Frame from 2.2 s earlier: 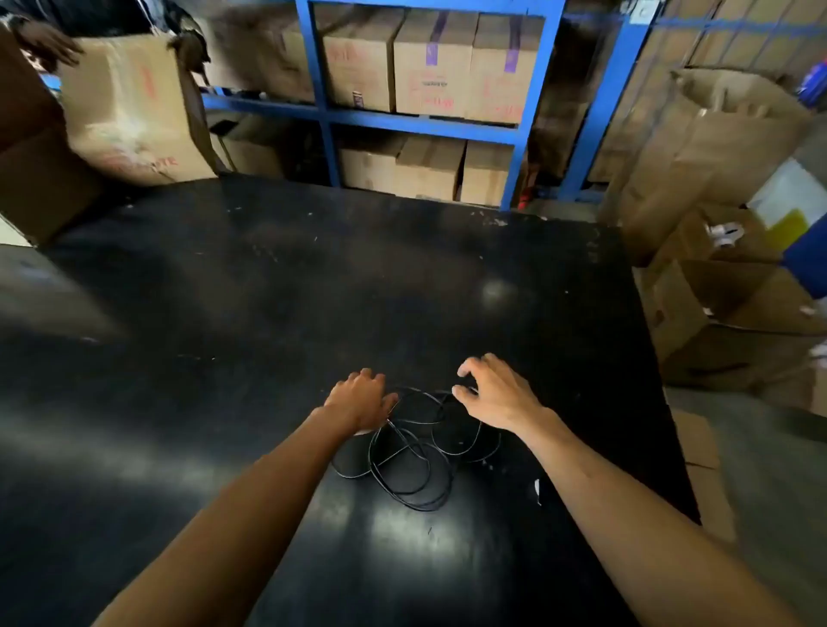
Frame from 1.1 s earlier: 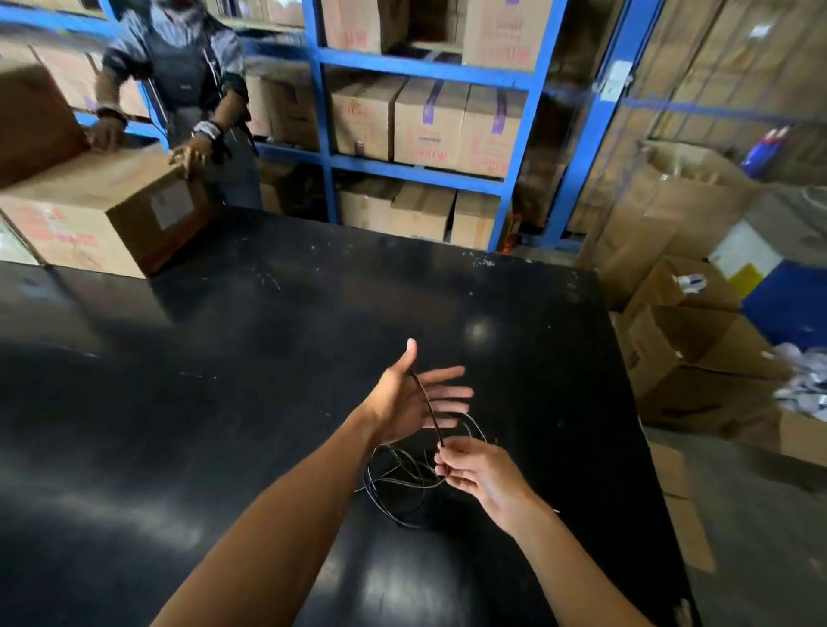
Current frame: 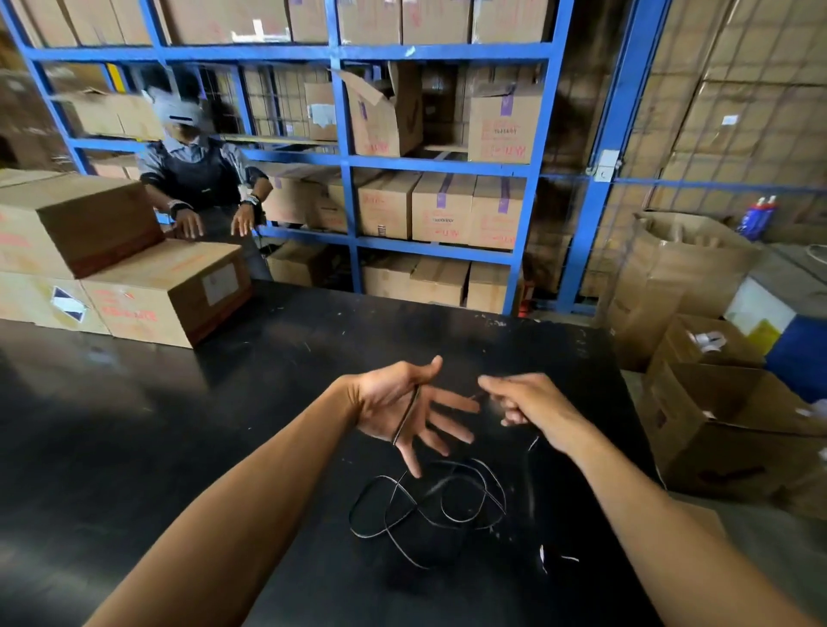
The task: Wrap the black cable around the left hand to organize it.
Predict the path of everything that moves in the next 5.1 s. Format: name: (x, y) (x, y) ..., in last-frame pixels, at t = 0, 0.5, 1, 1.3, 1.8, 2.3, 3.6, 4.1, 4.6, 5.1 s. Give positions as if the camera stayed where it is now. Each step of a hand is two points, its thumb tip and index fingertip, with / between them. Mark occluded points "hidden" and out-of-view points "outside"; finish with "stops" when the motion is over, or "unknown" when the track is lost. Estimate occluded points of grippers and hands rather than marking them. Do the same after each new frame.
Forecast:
black cable: (429, 498) (424, 499) (433, 488) (445, 487) (437, 491) (462, 478) (471, 482) (449, 334) (426, 383) (429, 331)
left hand: (446, 361)/(479, 413) (374, 284)/(414, 284) (436, 331)/(486, 359) (427, 355)/(460, 381) (396, 286)/(441, 277) (441, 375)/(476, 415) (400, 320)/(441, 335) (414, 270)/(468, 279) (403, 330)/(442, 351) (392, 285)/(442, 289)
right hand: (477, 378)/(484, 401) (452, 407)/(435, 422) (469, 376)/(483, 396) (477, 346)/(474, 365) (450, 414)/(434, 441) (472, 371)/(484, 371) (457, 335)/(451, 348) (455, 386)/(447, 403) (463, 322)/(475, 337) (431, 411)/(415, 421)

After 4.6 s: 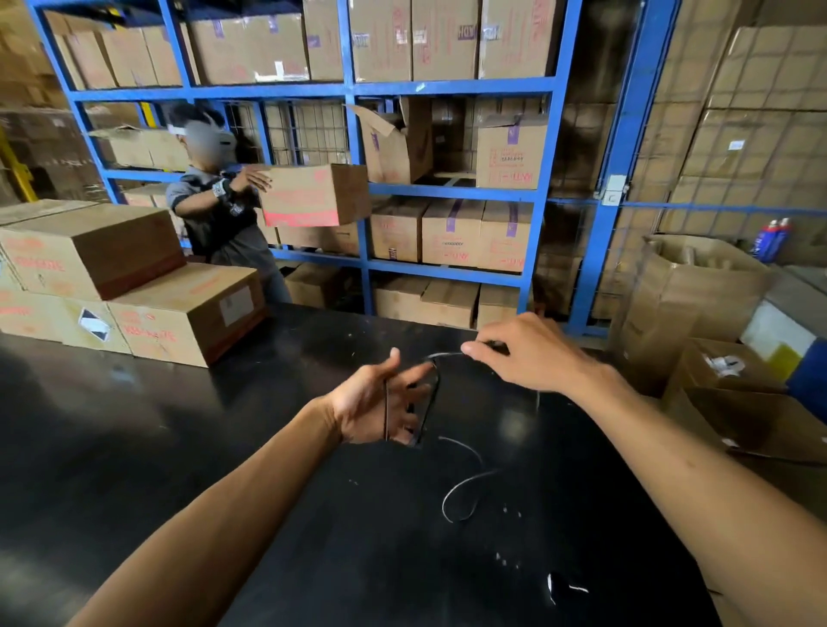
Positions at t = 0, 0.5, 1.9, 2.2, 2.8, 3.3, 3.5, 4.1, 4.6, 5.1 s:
black cable: (428, 403) (430, 354) (451, 415) (432, 411) (434, 346) (455, 434) (442, 395) (452, 363) (455, 436) (456, 426)
left hand: (407, 352)/(445, 373) (397, 310)/(444, 313) (432, 344)/(484, 376) (411, 357)/(453, 382) (396, 302)/(449, 309) (442, 368)/(480, 405) (410, 344)/(449, 362) (423, 324)/(470, 330) (445, 381)/(491, 414) (443, 364)/(488, 403)
right hand: (463, 345)/(476, 360) (433, 431)/(418, 441) (470, 383)/(469, 391) (460, 346)/(463, 347) (440, 424)/(426, 421) (492, 351)/(499, 351) (477, 361)/(470, 355) (469, 436)/(460, 440) (489, 376)/(484, 372) (477, 394)/(464, 377)

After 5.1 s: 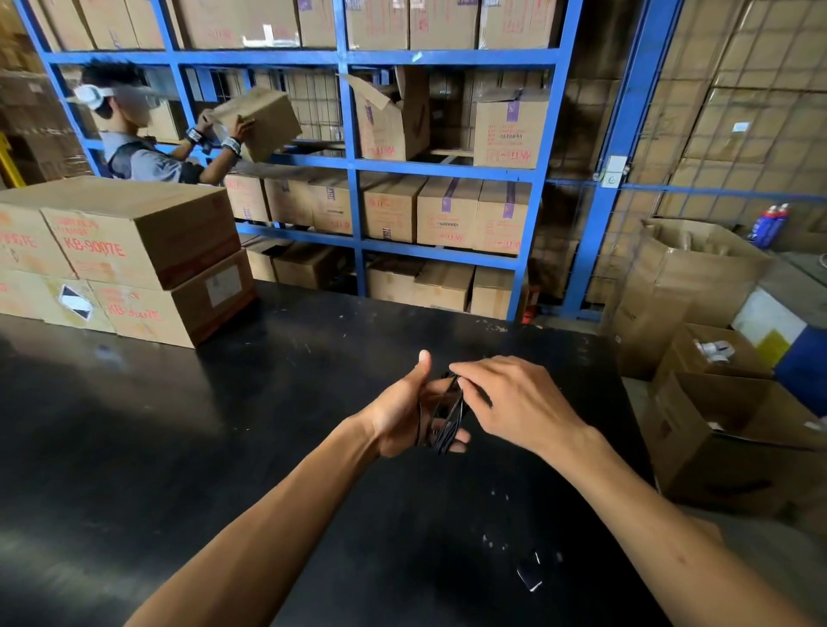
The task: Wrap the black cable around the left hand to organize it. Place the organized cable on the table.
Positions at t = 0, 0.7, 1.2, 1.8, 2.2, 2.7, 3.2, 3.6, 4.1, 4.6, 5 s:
black cable: (445, 414) (468, 425) (461, 421) (475, 441) (483, 468) (485, 454) (495, 463) (516, 482) (522, 495) (515, 515) (493, 524)
left hand: (432, 349)/(478, 389) (461, 358)/(462, 388) (444, 371)/(443, 394) (464, 390)/(465, 413) (453, 415)/(480, 440) (462, 420)/(478, 423) (488, 421)/(497, 428) (508, 437)/(513, 443) (521, 448)/(527, 464) (499, 477)/(509, 478) (481, 492)/(490, 492)
right hand: (466, 381)/(453, 363) (485, 384)/(487, 356) (471, 400)/(463, 372) (482, 399)/(477, 396) (507, 435)/(499, 428) (519, 429)/(517, 419) (519, 427)/(511, 419) (531, 440)/(519, 433) (539, 458)/(526, 455) (552, 483)/(546, 493) (536, 553)/(520, 533)

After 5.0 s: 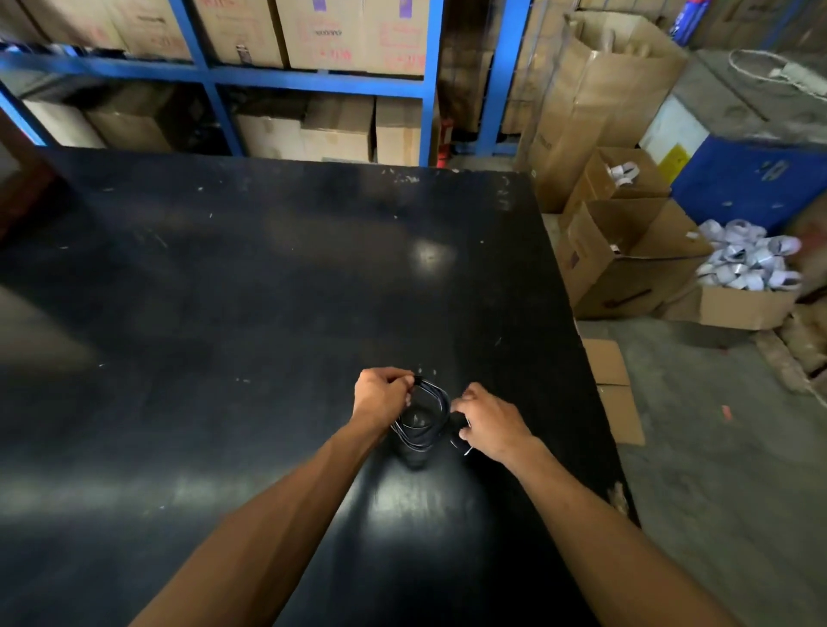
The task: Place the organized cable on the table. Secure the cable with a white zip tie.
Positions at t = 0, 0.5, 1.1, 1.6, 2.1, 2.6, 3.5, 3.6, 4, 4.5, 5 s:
black cable: (421, 412) (424, 419) (425, 417) (419, 427) (428, 421) (438, 409) (448, 363) (448, 361) (456, 361) (436, 358) (432, 342)
white zip tie: (455, 443) (436, 398) (425, 401) (424, 384) (441, 375) (464, 363) (453, 318) (453, 320) (459, 323) (439, 325) (426, 305)
left hand: (405, 382)/(414, 381) (424, 379)/(432, 377) (423, 375)/(431, 374) (419, 378)/(429, 379) (425, 366)/(437, 369) (450, 381)/(446, 359) (434, 388)/(440, 372) (427, 387)/(435, 368) (439, 388)/(443, 376) (426, 380)/(426, 371) (432, 364)/(439, 361)
right hand: (467, 427)/(450, 409) (450, 374)/(450, 372) (438, 366)/(432, 365) (439, 400)/(431, 390) (451, 368)/(451, 367) (474, 377)/(475, 346) (458, 366)/(462, 357) (461, 369)/(461, 360) (465, 371)/(467, 370) (464, 357)/(472, 375) (459, 361)/(450, 357)

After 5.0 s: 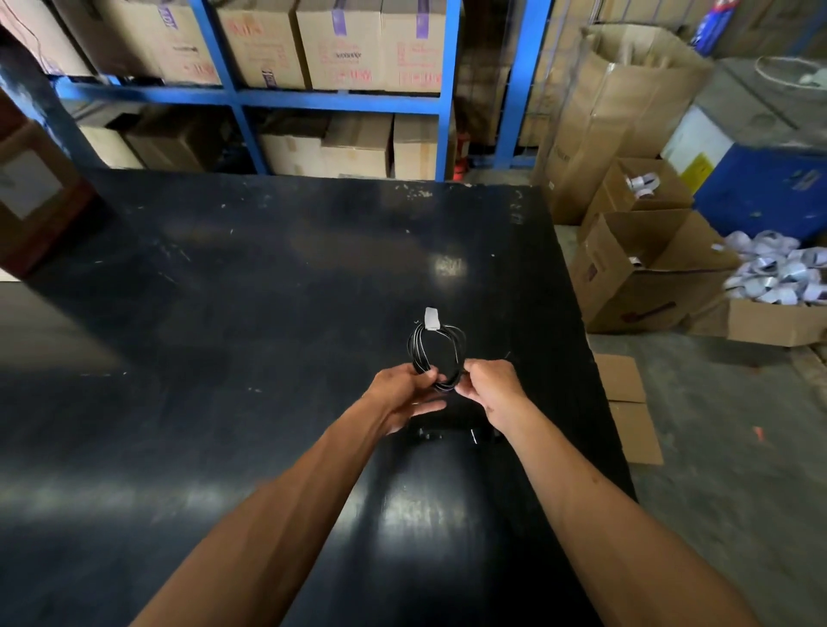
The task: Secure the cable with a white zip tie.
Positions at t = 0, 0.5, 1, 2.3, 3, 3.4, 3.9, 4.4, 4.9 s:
black cable: (437, 356) (445, 359) (435, 369) (447, 389) (433, 368) (432, 375) (440, 382) (444, 376) (447, 402)
white zip tie: (432, 318) (440, 320) (434, 334) (466, 351) (430, 338) (429, 353) (452, 353) (448, 342) (444, 366)
white zip tie: (473, 436) (473, 436) (473, 436) (438, 427) hidden hidden (448, 418) (444, 410) (450, 432)
left hand: (436, 378)/(443, 375) (444, 389)/(447, 386) (435, 397)/(434, 390) (446, 407)/(447, 401) (436, 385)/(432, 394) (437, 387)/(436, 388) (439, 398)/(438, 396) (428, 395)/(434, 393) (415, 408)/(416, 411)
right hand: (464, 375)/(455, 371) (464, 380)/(467, 376) (487, 396)/(485, 392) (460, 407)/(455, 386) (448, 413)/(440, 407) (452, 416)/(446, 409) (451, 405)/(459, 383) (465, 376)/(464, 376) (473, 405)/(469, 388)

